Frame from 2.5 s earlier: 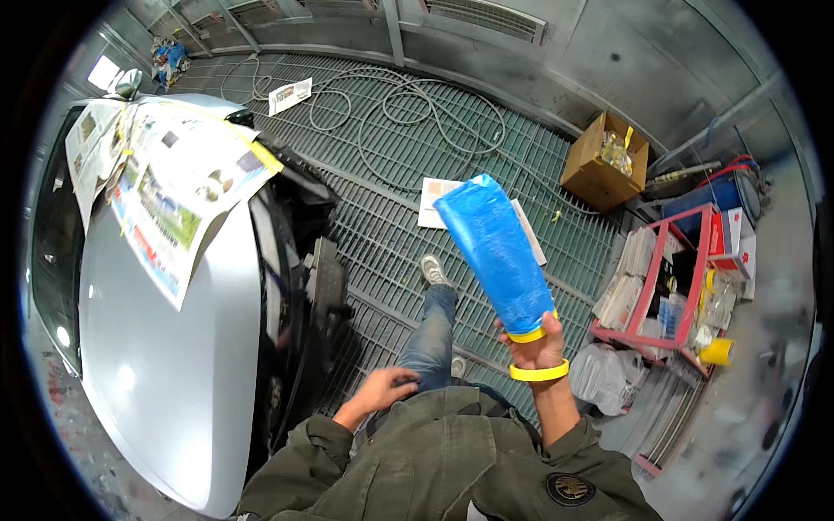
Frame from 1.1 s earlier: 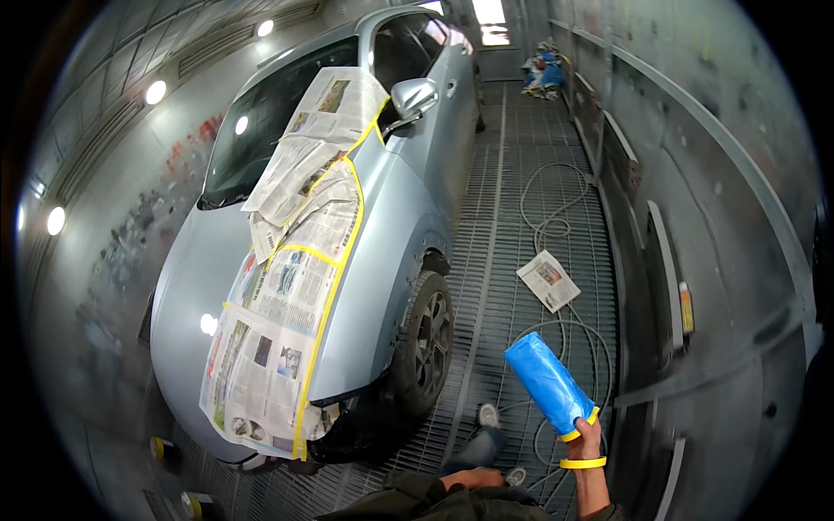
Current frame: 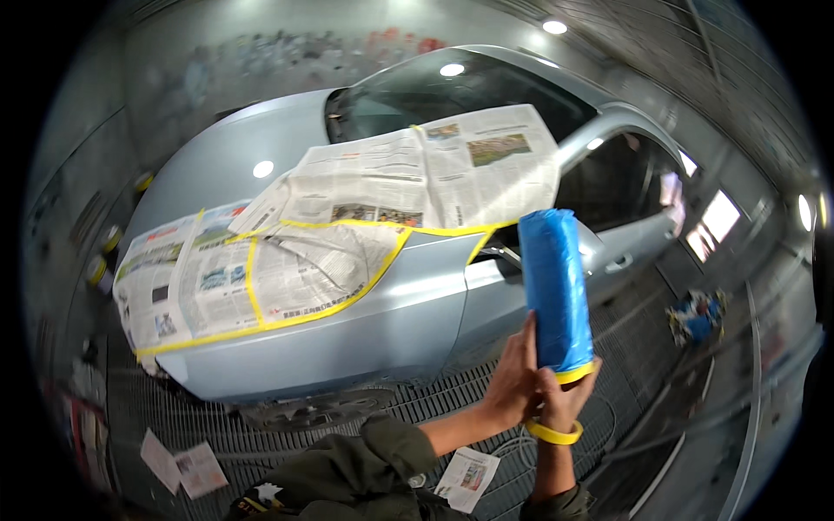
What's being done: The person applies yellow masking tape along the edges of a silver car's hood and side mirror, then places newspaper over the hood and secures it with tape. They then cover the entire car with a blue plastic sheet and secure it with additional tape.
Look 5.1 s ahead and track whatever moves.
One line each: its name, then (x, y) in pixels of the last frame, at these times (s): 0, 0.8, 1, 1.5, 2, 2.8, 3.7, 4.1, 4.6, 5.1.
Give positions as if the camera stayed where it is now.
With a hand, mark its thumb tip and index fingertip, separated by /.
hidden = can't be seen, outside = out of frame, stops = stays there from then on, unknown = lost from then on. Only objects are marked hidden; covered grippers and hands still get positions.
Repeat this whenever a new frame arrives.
roll of blue masking film: (555, 293) (540, 121) (540, 112) (554, 104) (556, 98) (557, 95) (516, 109) (483, 124) (472, 124) (447, 131)
blue plastic sheet with yellow tape edge: hidden hidden hidden hidden (592, 102) (595, 101) (568, 106) (549, 112) (545, 112) (526, 119)
left hand: (561, 383)/(526, 316) (549, 163)/(534, 124) (543, 152)/(533, 115) (561, 121)/(563, 104) (578, 115)/(588, 110) (573, 105)/(583, 97) (525, 131)/(518, 105) (494, 137)/(503, 121) (486, 144)/(492, 127) (462, 149)/(468, 136)
right hand: (541, 371)/(575, 353) (563, 164)/(565, 155) (564, 141)/(562, 143) (576, 113)/(574, 116) (611, 113)/(612, 115) (609, 122)/(605, 115) (575, 134)/(574, 126) (580, 133)/(576, 127) (525, 150)/(523, 144) (528, 150)/(524, 145)

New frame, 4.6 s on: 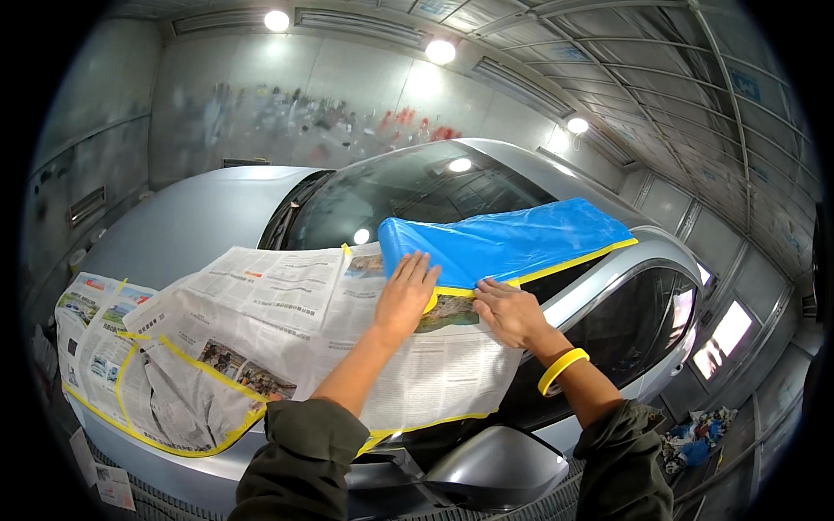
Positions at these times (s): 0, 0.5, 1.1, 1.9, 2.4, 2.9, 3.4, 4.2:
roll of blue masking film: (403, 257) (366, 262) (303, 284) (223, 275) (228, 289) (233, 293) (175, 286) (179, 294)
blue plastic sheet with yellow tape edge: (521, 244) (486, 255) (460, 260) (402, 275) (399, 278) (390, 279) (338, 293) (319, 289)
left hand: (420, 289)/(432, 263) (384, 292)/(395, 272) (315, 319)/(326, 302) (222, 310)/(235, 295) (236, 332)/(247, 316) (242, 334)/(254, 318) (183, 323)/(192, 312) (185, 339)/(194, 328)
right hand: (477, 305)/(480, 292) (480, 307)/(479, 295) (411, 331)/(417, 316) (356, 344)/(365, 326) (301, 362)/(308, 345) (286, 373)/(287, 351) (291, 369)/(290, 347) (222, 361)/(246, 342)

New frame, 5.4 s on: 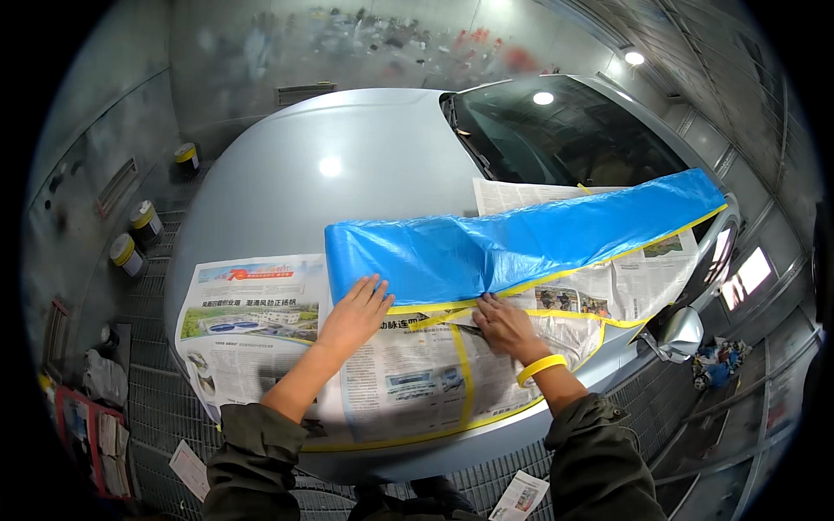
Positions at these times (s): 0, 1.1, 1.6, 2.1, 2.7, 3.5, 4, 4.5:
roll of blue masking film: (347, 264) (228, 281) (227, 290) (211, 293) (179, 307) (169, 306) (178, 326) (180, 324)
blue plastic sheet with yellow tape edge: (534, 244) (431, 261) (353, 274) (321, 280) (275, 283) (288, 285) (281, 292) (286, 286)
left hand: (371, 314)/(389, 294) (239, 322)/(247, 297) (251, 330)/(255, 315) (231, 331)/(234, 311) (196, 352)/(200, 338) (179, 359)/(190, 352) (212, 349)/(231, 357) unknown
right hand: (477, 320)/(479, 305) (420, 331)/(428, 308) (285, 362)/(299, 327) (281, 358)/(294, 322) (240, 370)/(257, 334) (188, 389)/(194, 372) (177, 370)/(192, 373) (181, 354)/(195, 355)

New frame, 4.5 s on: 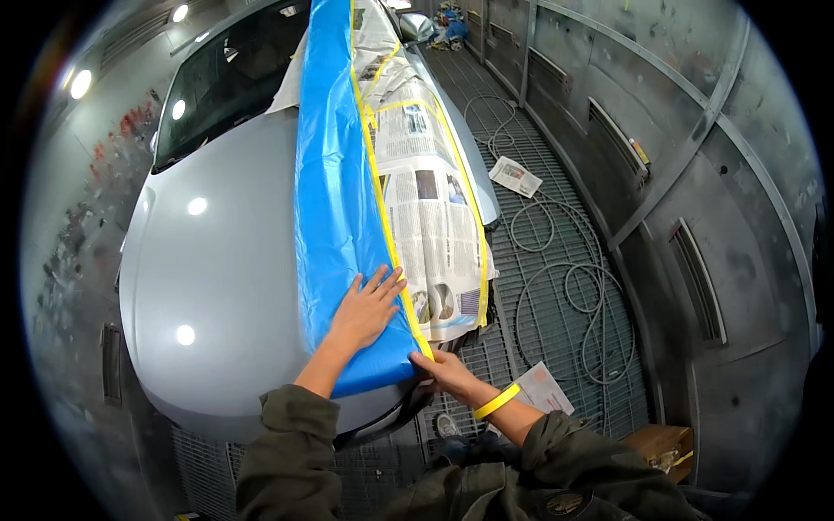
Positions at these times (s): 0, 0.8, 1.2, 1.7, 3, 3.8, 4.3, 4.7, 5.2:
roll of blue masking film: (375, 378) (380, 426) (388, 439) (395, 444) (395, 446) (442, 449) (409, 445) (405, 447) (399, 447)
blue plastic sheet with yellow tape edge: (336, 195) (414, 236) (427, 245) (421, 273) (372, 239) (339, 272) (391, 303) (416, 303) (427, 320)
right hand: (413, 354)/(408, 359) (415, 399)/(415, 416) (416, 413)/(413, 424) (422, 424)/(426, 424) (424, 435)/(428, 425) (444, 435)/(442, 429) (441, 430)/(434, 426) (433, 432)/(427, 426) (437, 426)/(426, 424)

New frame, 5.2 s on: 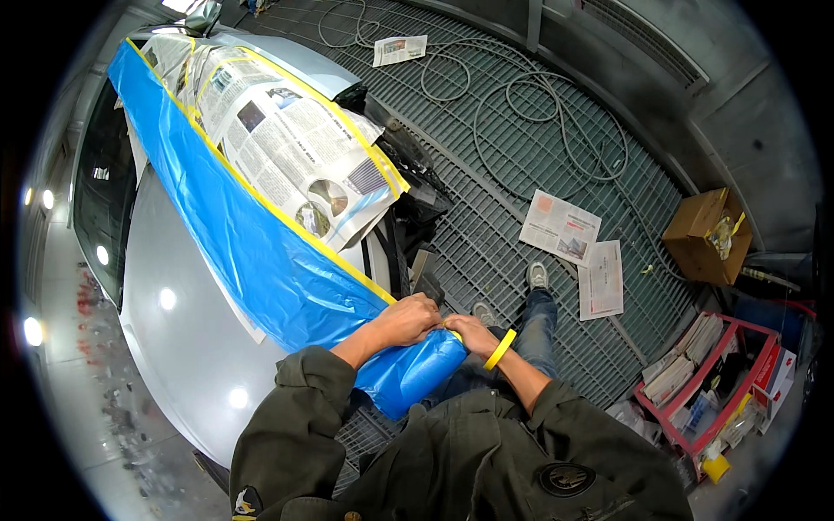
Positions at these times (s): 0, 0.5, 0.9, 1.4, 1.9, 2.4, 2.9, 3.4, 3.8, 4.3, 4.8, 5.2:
roll of blue masking film: (427, 369) (428, 371) (437, 369) (433, 359) (475, 329) (570, 322) (659, 349) (726, 439) (727, 432) hidden hidden hidden
blue plastic sheet with yellow tape edge: (237, 241) (237, 238) (246, 241) (245, 241) (243, 226) (246, 233) (242, 229) (237, 225) (234, 222) (234, 222) (224, 243) (216, 239)
left hand: (438, 329)/(436, 325) (437, 329)/(433, 324) (437, 337)/(432, 327) (438, 328)/(428, 324) (441, 325)/(433, 319) (420, 327)/(420, 320) (445, 352)/(464, 320) (508, 369)/(511, 339) (517, 379)/(508, 350) (403, 383)/(401, 377) (379, 375)/(382, 366) (369, 361)/(373, 350)
right hand: (448, 324)/(439, 328) (442, 332)/(442, 336) (445, 338)/(445, 337) (443, 324)/(446, 325) (508, 307)/(508, 313) (604, 333)/(596, 334) (673, 377)/(666, 370) (711, 459)/(711, 451) (721, 395)/(717, 394) (545, 317)/(540, 315) (407, 319)/(418, 304) (399, 320)/(410, 311)

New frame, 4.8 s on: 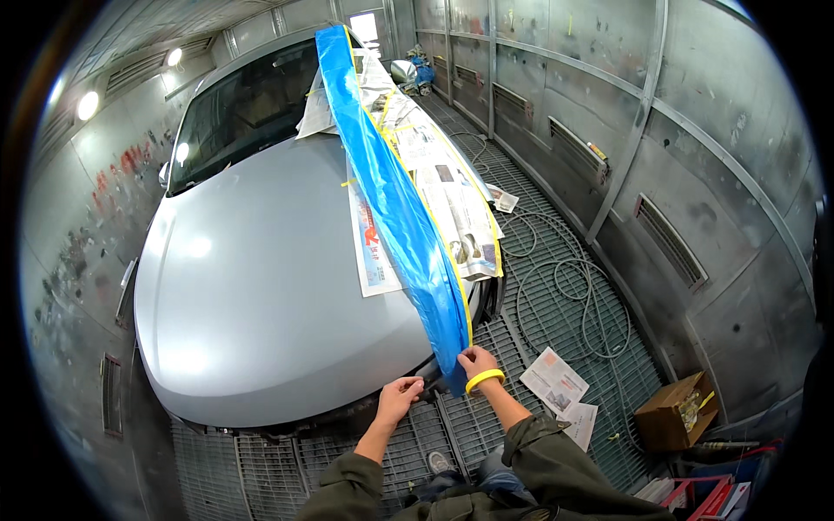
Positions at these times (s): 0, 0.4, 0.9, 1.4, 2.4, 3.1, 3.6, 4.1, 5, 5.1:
blue plastic sheet with yellow tape edge: (397, 221) (397, 214) (403, 205) (409, 201) (332, 257) (300, 267) (310, 277) (275, 277) (141, 299) (134, 304)
left hand: (420, 382)/(421, 380) (419, 368)/(418, 367) (429, 340)/(427, 346) (400, 316)/(410, 325) (259, 344)/(266, 360) (227, 425)/(230, 424) (187, 441)/(190, 445) (172, 448)/(176, 453) (137, 445)/(140, 447) (132, 447)/(135, 450)
right hand: (457, 357)/(466, 353) (452, 354)/(460, 354) (450, 354)/(463, 343) (413, 362)/(423, 358) (368, 325)/(368, 323) (325, 320)/(339, 321) (341, 348)/(367, 344) (320, 361)/(328, 365) (162, 356)/(165, 358) (150, 352)/(154, 355)

